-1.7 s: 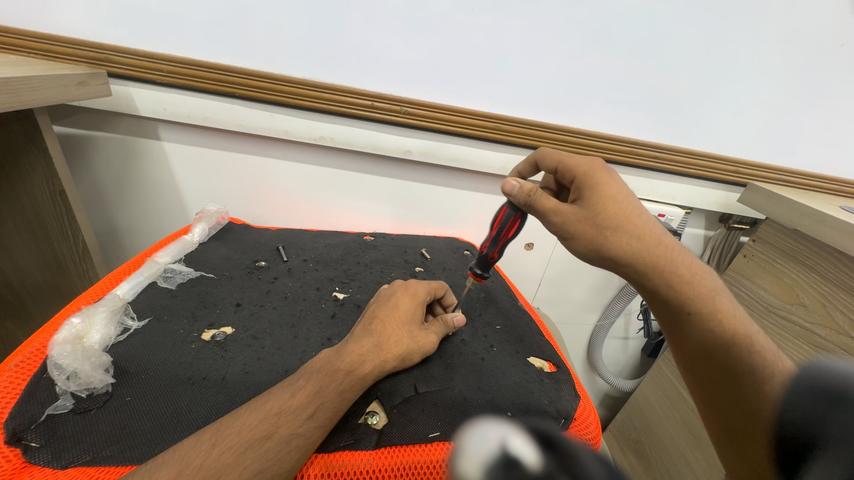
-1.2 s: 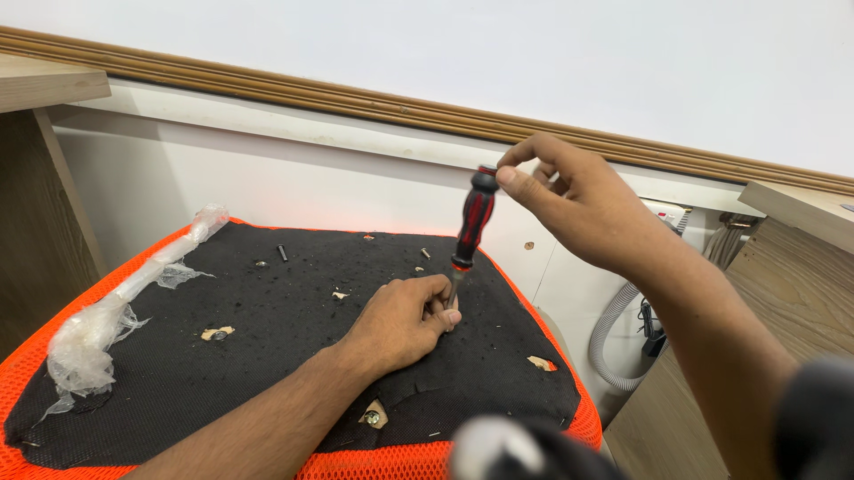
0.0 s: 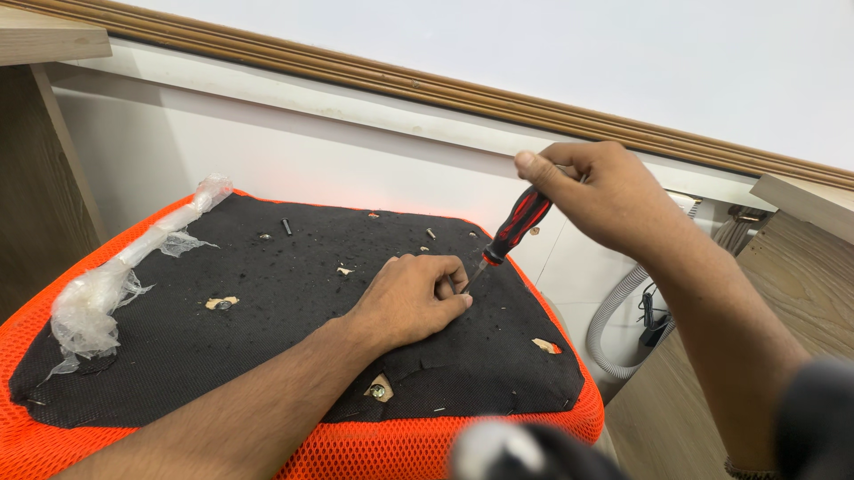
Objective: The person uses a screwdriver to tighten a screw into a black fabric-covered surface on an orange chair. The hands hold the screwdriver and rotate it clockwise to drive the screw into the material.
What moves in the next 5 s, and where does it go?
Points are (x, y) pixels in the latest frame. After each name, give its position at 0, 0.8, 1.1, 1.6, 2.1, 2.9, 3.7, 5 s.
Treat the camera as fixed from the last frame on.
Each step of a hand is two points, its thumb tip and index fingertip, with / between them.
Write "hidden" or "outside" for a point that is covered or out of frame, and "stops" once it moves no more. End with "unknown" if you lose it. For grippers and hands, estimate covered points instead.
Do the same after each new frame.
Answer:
red and black screwdriver: (511, 232) (497, 224) (500, 228) (489, 218) (502, 225) stops
right hand: (522, 163)/(534, 177) (515, 168)/(529, 185) (508, 173)/(528, 184) (517, 160)/(512, 148) (550, 169)/(527, 168) (556, 168)/(516, 165) (517, 164)/(515, 130) (525, 165)/(527, 158)

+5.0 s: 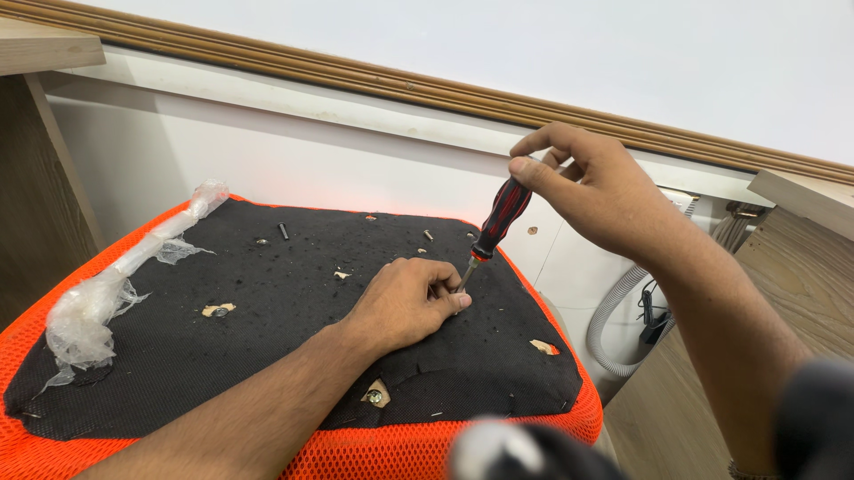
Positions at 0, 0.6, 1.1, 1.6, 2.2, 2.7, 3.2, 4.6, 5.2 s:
right hand: (518, 167)/(520, 160) (524, 168)/(521, 152) (543, 186)/(522, 170) (557, 169)/(526, 164) (529, 168)/(544, 180) (512, 166)/(506, 162) (543, 183)/(519, 160) (518, 164)/(530, 178) (523, 172)/(508, 155)

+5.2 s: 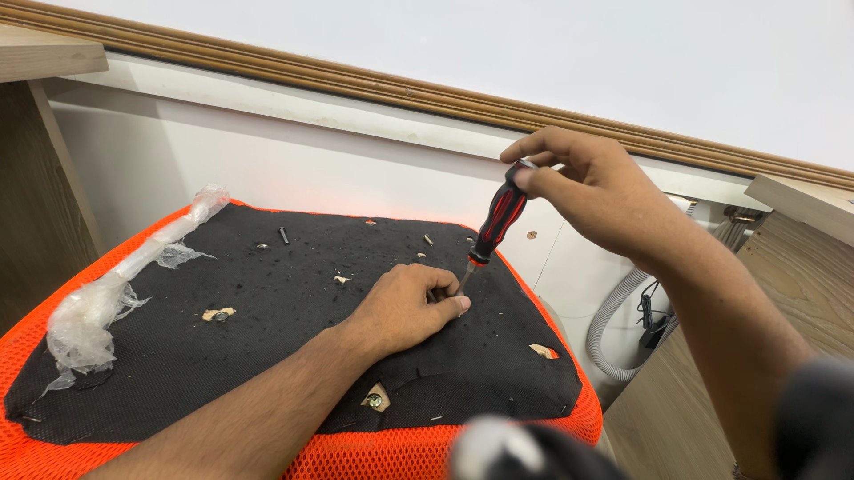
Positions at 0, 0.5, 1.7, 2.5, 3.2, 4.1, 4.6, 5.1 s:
red and black screwdriver: (495, 228) (497, 228) (502, 231) (501, 236) (507, 239) stops
right hand: (520, 178)/(505, 160) (530, 188)/(510, 172) (522, 179)/(532, 191) (519, 180)/(522, 191) (510, 186)/(510, 201) (531, 182)/(524, 196) (549, 211)/(537, 176) (536, 205)/(536, 183)

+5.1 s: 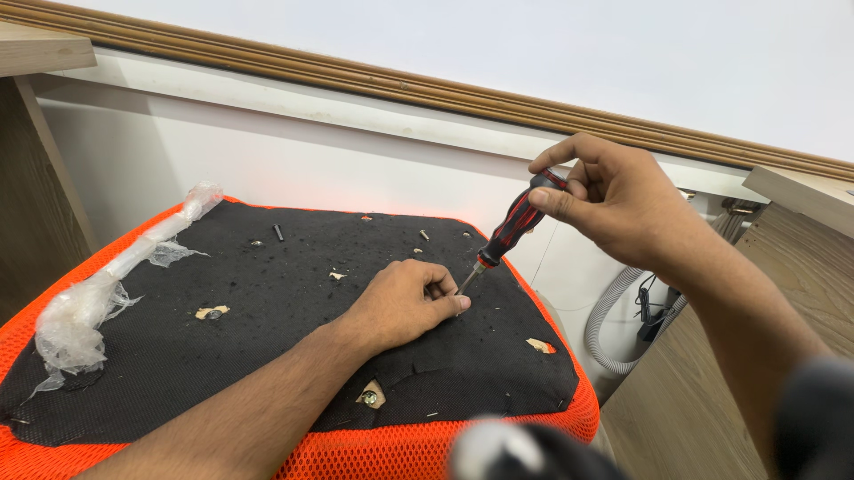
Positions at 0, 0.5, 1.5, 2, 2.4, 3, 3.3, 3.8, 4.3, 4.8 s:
right hand: (535, 201)/(536, 178) (535, 179)/(549, 192) (543, 188)/(537, 167) (523, 184)/(528, 179) (530, 178)/(523, 146) (529, 181)/(527, 172) (537, 182)/(517, 155) (530, 180)/(532, 177) (536, 169)/(544, 192) (558, 176)/(559, 120)

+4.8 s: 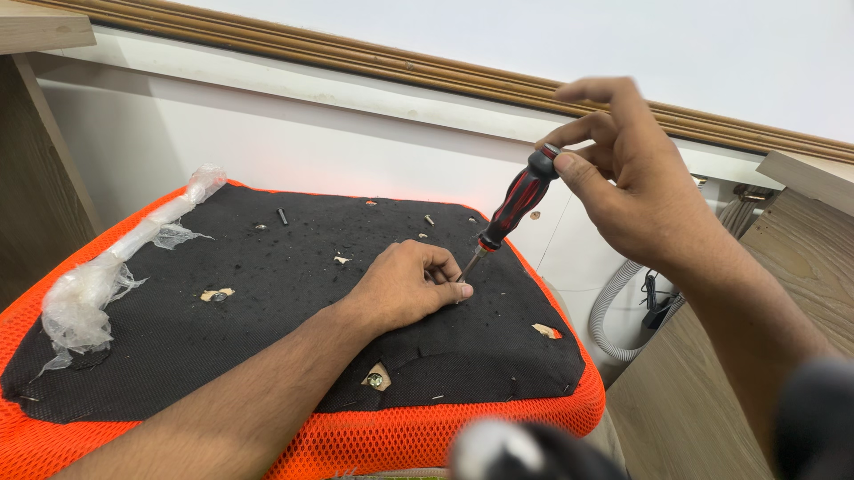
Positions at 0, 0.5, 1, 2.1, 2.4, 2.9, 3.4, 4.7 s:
right hand: (565, 157)/(567, 97) (548, 153)/(550, 161) (568, 157)/(565, 135) (546, 154)/(549, 164) (554, 154)/(551, 154) (551, 161)/(550, 138) (553, 166)/(542, 161) (528, 176)/(529, 149)

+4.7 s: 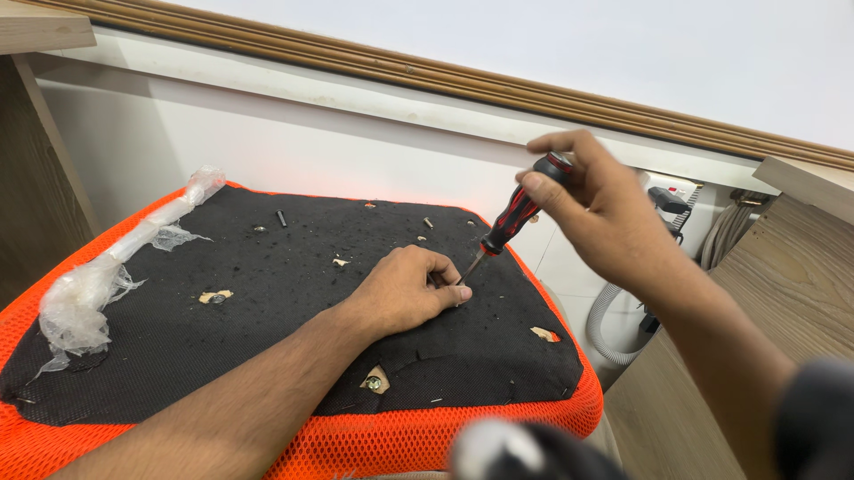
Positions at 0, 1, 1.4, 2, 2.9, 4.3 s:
red and black screwdriver: (512, 220) (495, 207) (479, 206) (497, 211) stops
left hand: (466, 295)/(454, 300) (469, 297)/(446, 304) (476, 302)/(435, 301) (471, 270)/(465, 289) (473, 278)/(464, 285) (481, 269)/(472, 286)
right hand: (528, 182)/(530, 154) (489, 211)/(517, 176) (490, 210)/(504, 192) (499, 196)/(507, 165) (506, 198)/(519, 175) (522, 173)/(515, 144)

